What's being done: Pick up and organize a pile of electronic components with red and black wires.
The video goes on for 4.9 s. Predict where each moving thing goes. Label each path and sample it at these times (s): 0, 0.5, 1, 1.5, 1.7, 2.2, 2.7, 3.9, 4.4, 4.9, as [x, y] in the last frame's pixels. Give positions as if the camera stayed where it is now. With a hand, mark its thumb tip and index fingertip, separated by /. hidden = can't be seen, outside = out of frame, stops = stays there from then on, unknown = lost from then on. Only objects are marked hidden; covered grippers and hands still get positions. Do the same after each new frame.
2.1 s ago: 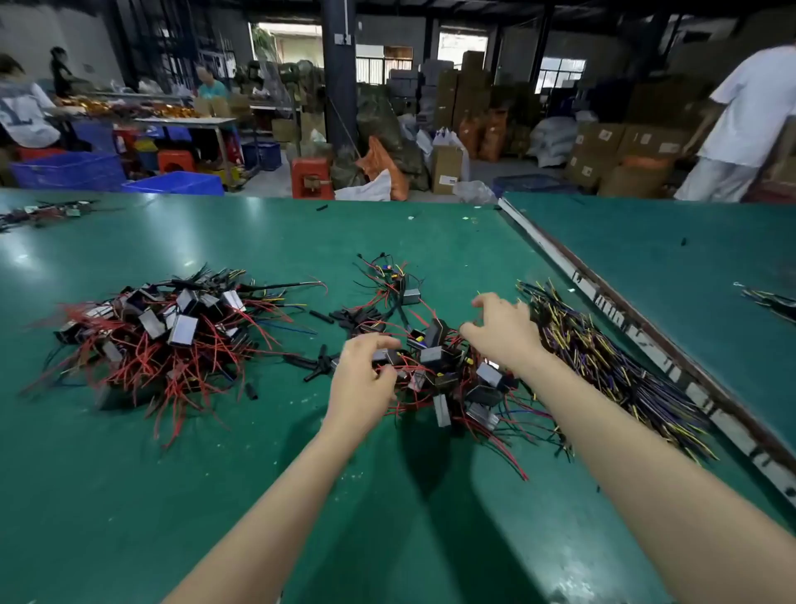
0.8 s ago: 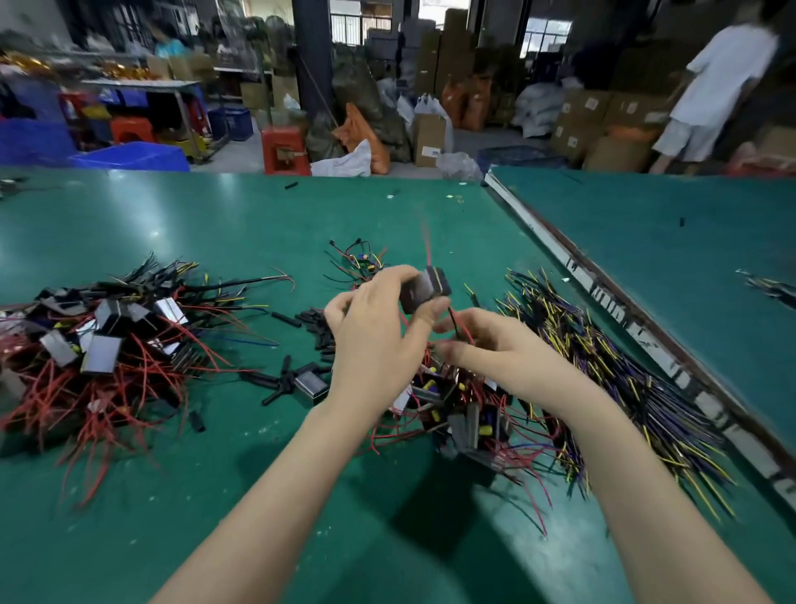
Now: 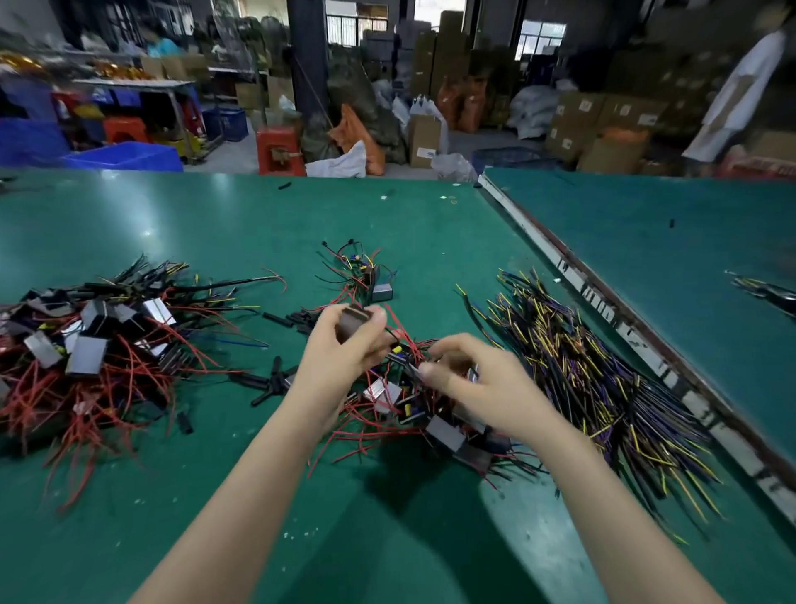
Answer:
gray metal module with red wires: [354, 324] [291, 332] [306, 396] stops
gray metal module with red wires: hidden [519, 385] [473, 403] [475, 406] [470, 423] [451, 439] [391, 443] [339, 495] [327, 496] [324, 462]
dark module with red wires: hidden [439, 324] [428, 376] [423, 362] [409, 382] [350, 371] [375, 402] hidden hidden hidden
left hand: [385, 314]/[371, 319] [316, 311]/[303, 341] [412, 375]/[414, 354] [455, 359]/[451, 338] [398, 338]/[413, 348] [337, 317]/[368, 327] [361, 355]/[366, 378] [368, 459]/[366, 453] [335, 447]/[346, 448] [330, 428]/[332, 419]
right hand: [422, 367]/[427, 361] [479, 327]/[480, 329] [453, 345]/[456, 358] [459, 317]/[457, 333] [453, 334]/[445, 333] [422, 369]/[415, 379] [398, 386]/[393, 388] [382, 433]/[373, 438] [360, 440]/[354, 443] [339, 426]/[345, 403]

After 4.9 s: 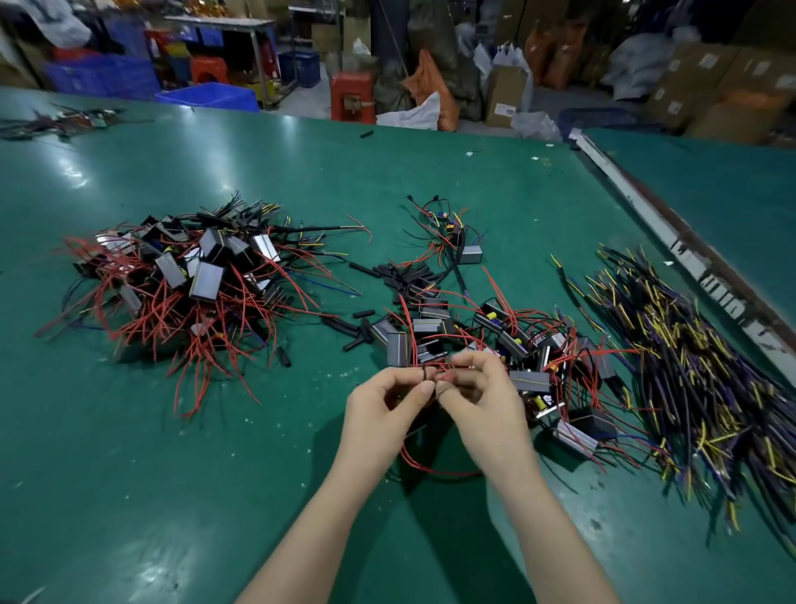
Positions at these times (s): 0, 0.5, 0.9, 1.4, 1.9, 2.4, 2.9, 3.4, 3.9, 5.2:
gray metal module with red wires: [420, 417] [397, 396] [392, 393] [425, 406] [419, 424] [430, 433] [435, 435] [441, 435] [440, 438] [439, 447]
dark module with red wires: hidden hidden hidden hidden [409, 438] [409, 449] [412, 452] [417, 458] [410, 459] [413, 466]
short black heat-shrink sleeve: hidden hidden hidden [376, 281] hidden hidden hidden hidden [460, 380] [466, 387]
left hand: [427, 386]/[431, 378] [427, 383]/[424, 379] [417, 388]/[419, 366] [415, 393]/[420, 372] [427, 382]/[422, 372] [435, 387]/[426, 382] [438, 391]/[444, 396] [446, 395]/[447, 399] [434, 394]/[438, 402] [435, 399]/[451, 402]
right hand: [437, 386]/[448, 364] [371, 297]/[359, 292] [372, 307]/[367, 304] [374, 284]/[366, 282] [446, 362]/[439, 351] [431, 385]/[424, 380] [446, 382]/[434, 378] [448, 382]/[442, 385] [465, 379]/[455, 357] [478, 377]/[473, 370]

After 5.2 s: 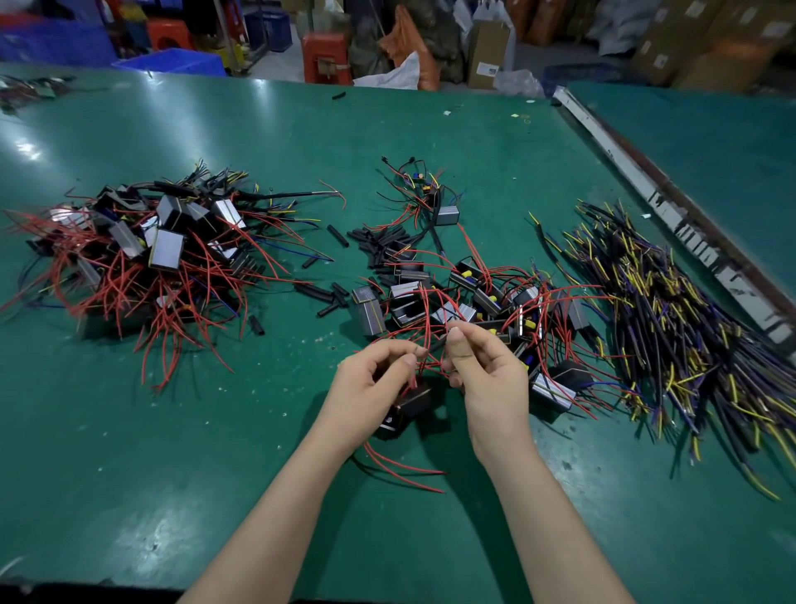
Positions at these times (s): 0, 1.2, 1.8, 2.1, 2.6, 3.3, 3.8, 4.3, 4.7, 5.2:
dark module with red wires: [389, 422] [389, 426] [390, 429] [384, 431] [396, 427] [395, 429] [391, 430] [389, 436] [392, 441] hidden
short black heat-shrink sleeve: [439, 342] [434, 346] [431, 358] [430, 363] [424, 366] [418, 367] [417, 374] hidden hidden hidden
left hand: [410, 357]/[425, 357] [419, 359]/[428, 362] [429, 369]/[430, 378] [420, 386]/[435, 392] [436, 384]/[429, 395] [414, 371]/[414, 392] [424, 391]/[418, 393] [425, 390]/[409, 380] [426, 392]/[412, 397] [444, 365]/[443, 373]
right hand: [450, 331]/[446, 325] [446, 337]/[444, 332] [440, 340]/[434, 335] [433, 344]/[429, 337] [432, 347]/[430, 338] [423, 356]/[429, 343] [419, 364]/[426, 345] [416, 374]/[422, 357] [427, 352]/[427, 357] [432, 338]/[452, 324]

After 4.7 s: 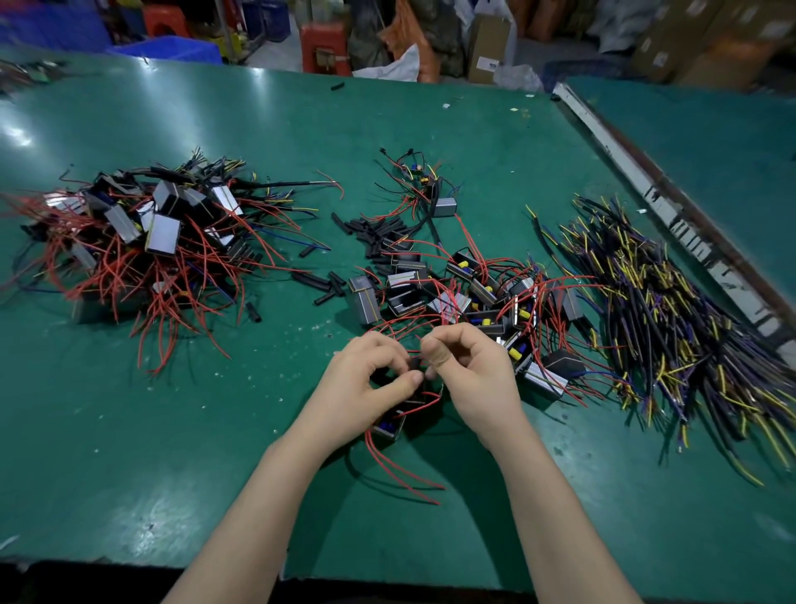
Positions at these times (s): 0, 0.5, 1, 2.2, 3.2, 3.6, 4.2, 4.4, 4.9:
gray metal module with red wires: [408, 403] [410, 398] [404, 385] [412, 394] [365, 373] [359, 373] [366, 366] [366, 367] [374, 373]
dark module with red wires: [387, 426] hidden hidden [398, 367] [359, 348] [341, 349] [345, 345] [346, 343] [353, 348]
left hand: [421, 378]/[407, 384] [439, 351]/[438, 359] [439, 353]/[419, 364] [429, 350]/[412, 365] [353, 340]/[341, 325] [359, 333]/[365, 329] [358, 327]/[360, 330] [358, 328]/[361, 329] [373, 335]/[377, 337]
right hand: [422, 338]/[423, 344] [428, 325]/[448, 311] [442, 316]/[462, 309] [470, 324]/[461, 332] [366, 317]/[372, 319] [363, 313]/[367, 313] [318, 279]/[302, 273] [324, 290]/[316, 284] [419, 288]/[426, 273]

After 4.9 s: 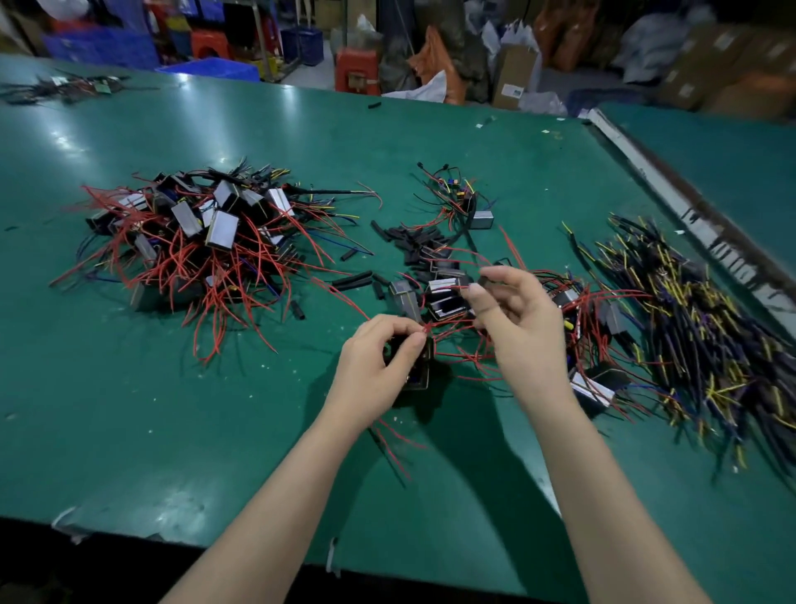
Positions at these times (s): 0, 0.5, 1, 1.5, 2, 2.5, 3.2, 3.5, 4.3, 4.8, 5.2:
gray metal module with red wires: [418, 374] [482, 414] [479, 417] [480, 415] [478, 414] [478, 416] [476, 411] [478, 416] [472, 418] stops
dark module with red wires: [398, 347] [473, 382] [474, 384] [472, 382] [469, 378] [470, 380] [464, 378] [468, 380] [463, 378] stops
short black heat-shrink sleeve: [463, 289] [534, 331] [539, 332] [526, 332] [528, 331] [533, 334] [505, 361] [505, 362] [504, 370] [493, 377] [497, 363]
left hand: [418, 336]/[422, 338] [500, 375]/[500, 377] [501, 377]/[502, 378] [499, 377]/[502, 378] [493, 372]/[497, 375] [497, 377]/[503, 380] [493, 371]/[503, 374] [493, 377]/[502, 380] [495, 380]/[498, 386] [495, 386]/[495, 385] [488, 378]/[487, 386]
right hand: [469, 290]/[477, 275] [548, 336]/[557, 326] [544, 337]/[551, 326] [530, 341]/[534, 329] [535, 340]/[542, 335] [537, 338]/[546, 327] [511, 353]/[498, 353] [511, 349]/[512, 356] [509, 356]/[489, 353] [494, 359]/[484, 358] [503, 352]/[496, 354]

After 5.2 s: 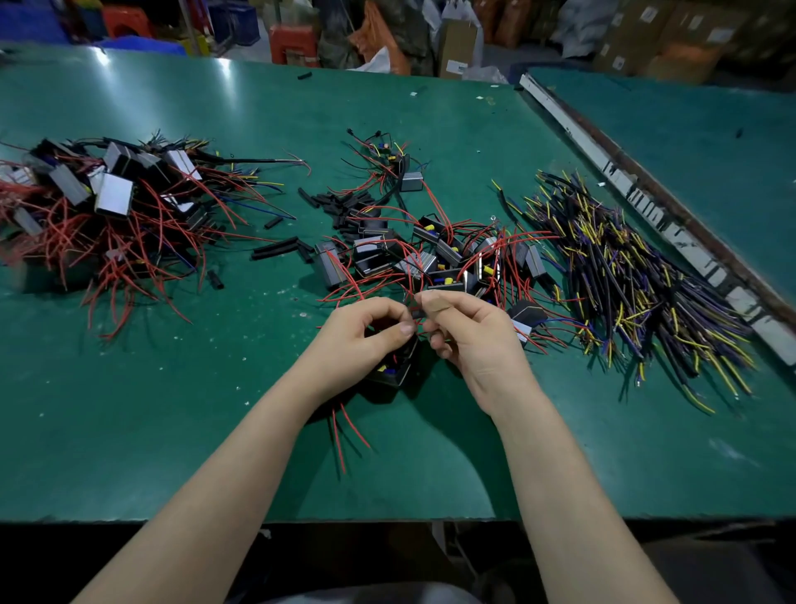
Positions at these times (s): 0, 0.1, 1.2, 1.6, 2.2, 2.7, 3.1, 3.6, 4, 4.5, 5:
short black heat-shrink sleeve: [414, 309] [415, 310] [442, 290] [437, 291] [433, 289] [431, 288] [433, 290] [435, 290] [434, 288] [413, 303] hidden
left hand: [411, 327]/[409, 334] [412, 328]/[412, 333] [415, 329]/[419, 334] [411, 326]/[415, 331] [407, 317]/[408, 324] [408, 317]/[409, 324] [408, 317]/[410, 323] [409, 316]/[410, 324] [411, 318]/[413, 324] [405, 310]/[409, 314] [413, 326]/[419, 310]
right hand: [420, 297]/[411, 298] [422, 300]/[415, 303] [459, 276]/[459, 266] [448, 281]/[445, 273] [439, 285]/[443, 274] [440, 285]/[445, 275] [438, 288]/[444, 278] [444, 285]/[453, 281] [436, 290]/[443, 285] [415, 297]/[431, 279] [418, 298]/[421, 303]

